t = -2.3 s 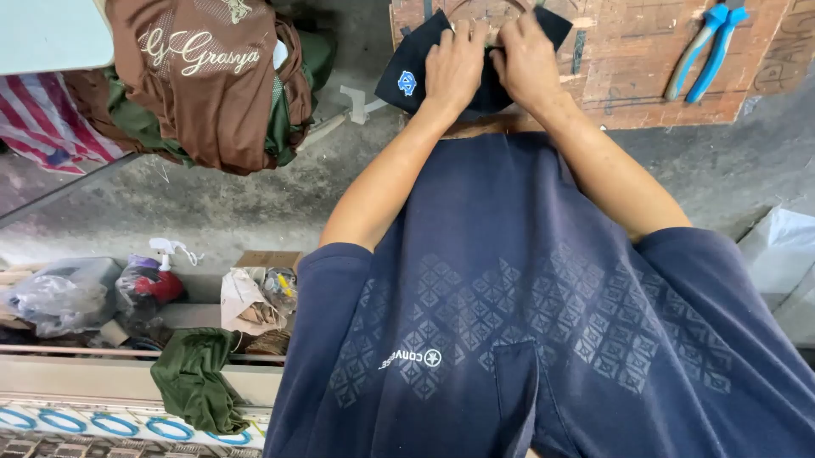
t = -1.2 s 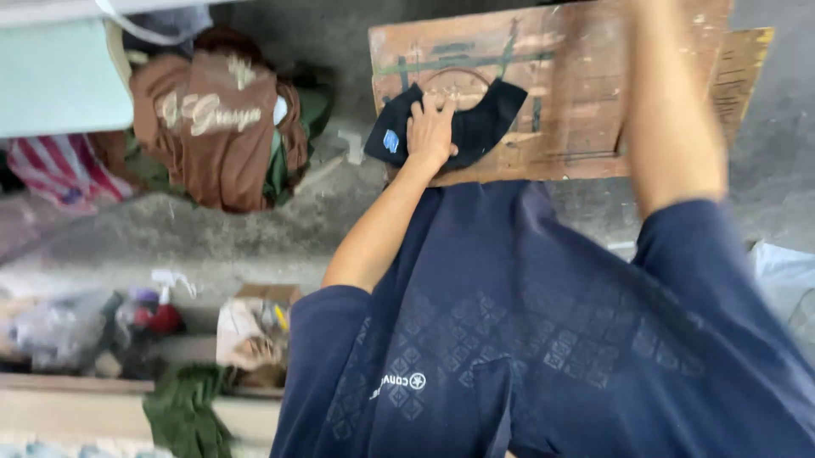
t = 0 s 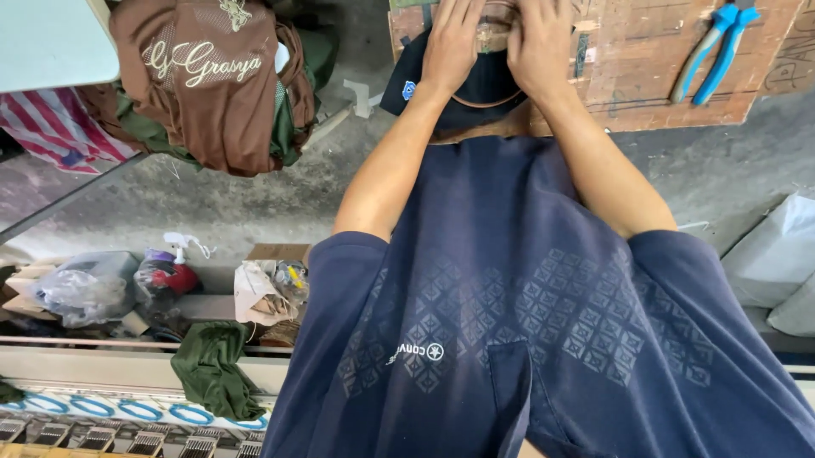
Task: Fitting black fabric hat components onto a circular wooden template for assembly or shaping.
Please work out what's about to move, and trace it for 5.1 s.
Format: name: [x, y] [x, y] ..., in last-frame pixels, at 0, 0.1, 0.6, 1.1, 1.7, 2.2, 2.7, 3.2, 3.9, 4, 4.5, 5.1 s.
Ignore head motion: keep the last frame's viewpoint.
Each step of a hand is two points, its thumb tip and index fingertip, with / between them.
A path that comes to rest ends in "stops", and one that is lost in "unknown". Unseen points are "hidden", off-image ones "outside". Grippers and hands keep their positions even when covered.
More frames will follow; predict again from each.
black fabric cap panel with blue logo: [484, 81] [484, 80] [483, 78] [486, 81] [483, 84] [487, 76] [491, 74] [471, 73] [477, 79] [476, 84] [475, 82] [481, 64]
left hand: [468, 15]/outside [463, 14]/outside [474, 15]/outside [475, 20]/outside [457, 29]/[432, 37] [481, 44]/[484, 33] [478, 39]/[475, 22] [538, 70]/outside [461, 22]/[468, 6] [460, 16]/[467, 6] [449, 37]/[455, 24] [476, 101]/[478, 103]
right hand: [527, 21]/outside [522, 20]/outside [510, 7]/outside [501, 24]/outside [541, 11]/[539, 17] [503, 54]/[509, 48] [518, 24]/[516, 13] [539, 19]/[540, 22] [441, 67]/outside [439, 64]/outside [483, 60]/[480, 8] [500, 91]/[509, 97]

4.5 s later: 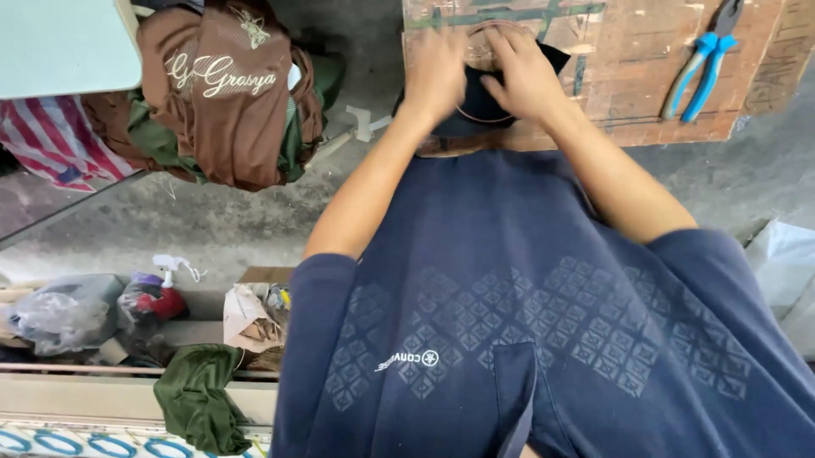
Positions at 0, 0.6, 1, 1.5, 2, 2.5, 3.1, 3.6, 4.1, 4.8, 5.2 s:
black fabric cap panel with blue logo: [478, 99] [481, 86] [486, 97] [481, 91] [492, 93] [494, 64] outside outside outside hidden hidden
black fabric cap panel with blue logo: hidden hidden hidden hidden hidden hidden outside outside outside [650, 37] [650, 37]
brown outer hoop ring: [497, 70] [492, 67] [493, 75] [487, 72] [491, 71] [502, 40] outside outside outside hidden hidden
brown inner hoop ring: [494, 73] [492, 67] [493, 76] [487, 73] [491, 73] [501, 44] outside outside outside hidden hidden
brown outer hoop ring: hidden hidden hidden hidden hidden hidden outside outside outside [489, 49] [489, 52]
brown inner hoop ring: hidden hidden hidden hidden hidden hidden outside outside outside [489, 52] [522, 59]
left hand: [454, 59]/[459, 47] [476, 120]/[478, 122] [461, 66]/[447, 47] [481, 109]/[475, 117] [483, 88]/[486, 96] [451, 44]/[441, 41] outside outside outside [488, 101]/[491, 92] [459, 77]/[442, 73]
right hand: [486, 79]/[483, 31] [500, 111]/[507, 116] [529, 55]/[550, 31] [523, 73]/[536, 56] [522, 59]/[540, 41] [546, 38]/[555, 23] outside outside outside [534, 59]/[539, 59] [571, 65]/[576, 49]

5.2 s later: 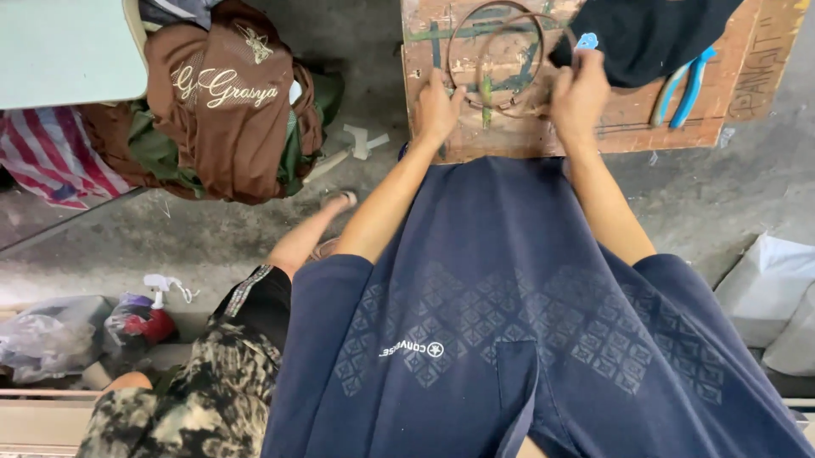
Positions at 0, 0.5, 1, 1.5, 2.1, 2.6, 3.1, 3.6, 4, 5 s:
black fabric cap panel with blue logo: [649, 36] [649, 36] [649, 36] [676, 24] [774, 49] [539, 120] [496, 129] [496, 114] stops
brown outer hoop ring: [492, 59] [488, 80] [492, 80] [497, 79] [498, 70] stops
brown inner hoop ring: [525, 64] [582, 117] outside hidden hidden hidden [610, 42] stops
left hand: [462, 86]/[445, 83] [446, 97]/[441, 88] [495, 63]/[493, 23] [539, 64]/[513, 28] [600, 43]/outside [459, 96]/[446, 103] [493, 99]/[495, 74] [488, 78]/[485, 65] [486, 79]/[483, 65] [486, 97]/[482, 74]
right hand: [571, 71]/[575, 56] [623, 122]/[628, 122] outside outside [724, 35]/[745, 25] [593, 77]/[608, 57] [505, 99]/[515, 85] [502, 81]/[512, 76] stops

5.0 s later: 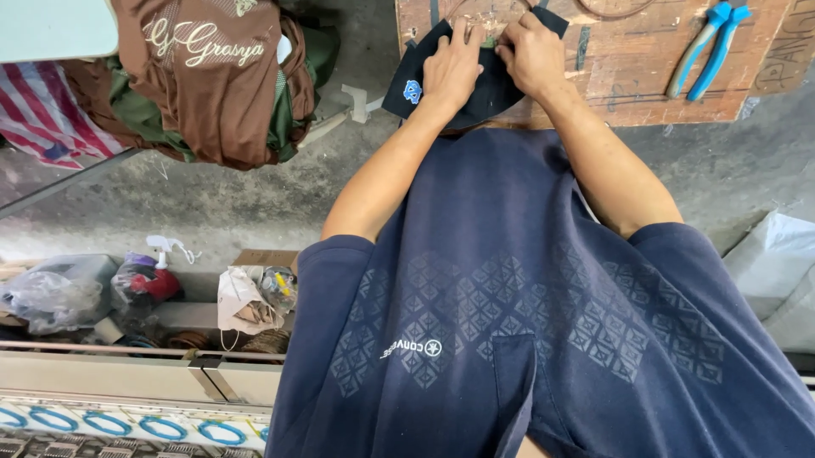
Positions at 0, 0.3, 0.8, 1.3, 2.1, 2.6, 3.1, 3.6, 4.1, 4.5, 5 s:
black fabric cap panel with blue logo: [486, 87] [489, 81] [492, 76] [484, 70] [487, 75] [491, 66] [488, 74] [490, 81] [491, 83] [484, 97] [473, 89]
left hand: [479, 63]/[475, 36] [474, 38]/[479, 21] [472, 37]/[478, 17] [489, 50]/[500, 36] [475, 58]/[480, 40] [475, 55]/[484, 25] [465, 52]/[482, 31] [465, 55]/[478, 29] [484, 41]/[484, 25] [493, 50]/[493, 38] [451, 59]/[466, 31]
right hand: [500, 48]/[508, 44] [502, 40]/[513, 38] [506, 35]/[516, 35] [494, 61]/[497, 47] [496, 123]/[490, 89] [495, 95]/[496, 93] [504, 79]/[499, 71] [501, 47]/[507, 45] [506, 46]/[504, 48] [501, 57]/[514, 55] [485, 50]/[488, 50]

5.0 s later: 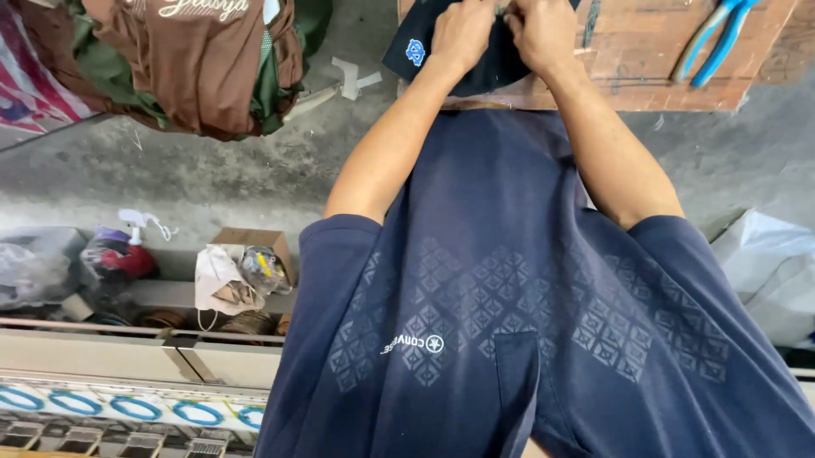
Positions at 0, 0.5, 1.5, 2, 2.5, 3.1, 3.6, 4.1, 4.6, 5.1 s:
black fabric cap panel with blue logo: [494, 59] [493, 53] [497, 46] [502, 42] [501, 36] [499, 22] [501, 24] [504, 24] [490, 25] [492, 25]
left hand: [476, 22]/outside [468, 11]/outside [472, 7]/outside [481, 40]/outside [485, 49]/outside [482, 35]/outside [479, 34]/outside [485, 30]/outside [485, 86]/[484, 56] [468, 55]/[489, 54]
right hand: [512, 15]/[515, 15] [507, 5]/[515, 9] [511, 0]/outside outside [507, 42]/[515, 16] [502, 53]/[501, 48] [499, 61]/[500, 58] [495, 74]/[497, 60] [490, 82]/[498, 61] [502, 59]/[504, 59]

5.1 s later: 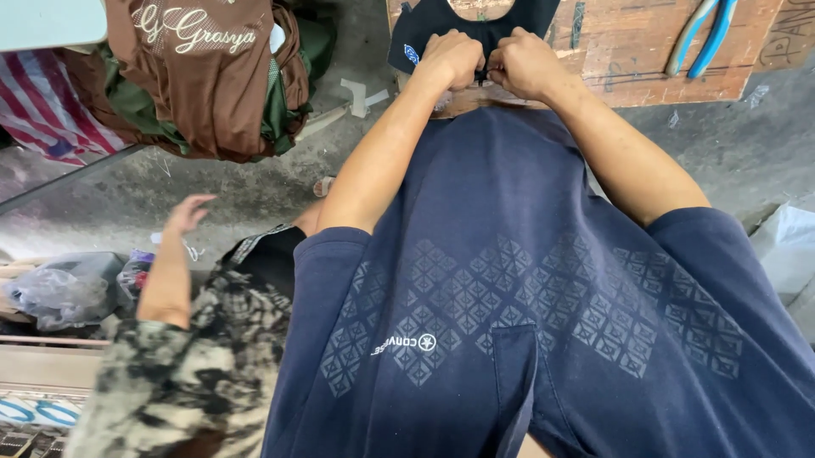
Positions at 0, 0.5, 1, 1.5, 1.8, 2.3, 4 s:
black fabric cap panel with blue logo: [481, 41] [484, 41] [484, 38] [487, 57] [489, 53] [479, 54] [478, 50]
brown inner hoop ring: outside outside outside outside outside outside [430, 11]
left hand: [460, 71]/[481, 68] [461, 70]/[471, 76] [465, 73]/[470, 78] [479, 61]/[480, 15] [479, 70]/[471, 13] [439, 19]/[442, 16] outside
right hand: [494, 72]/[496, 72] [496, 73]/[498, 73] [492, 79]/[495, 80] [491, 32]/[494, 18] outside outside [546, 5]/outside

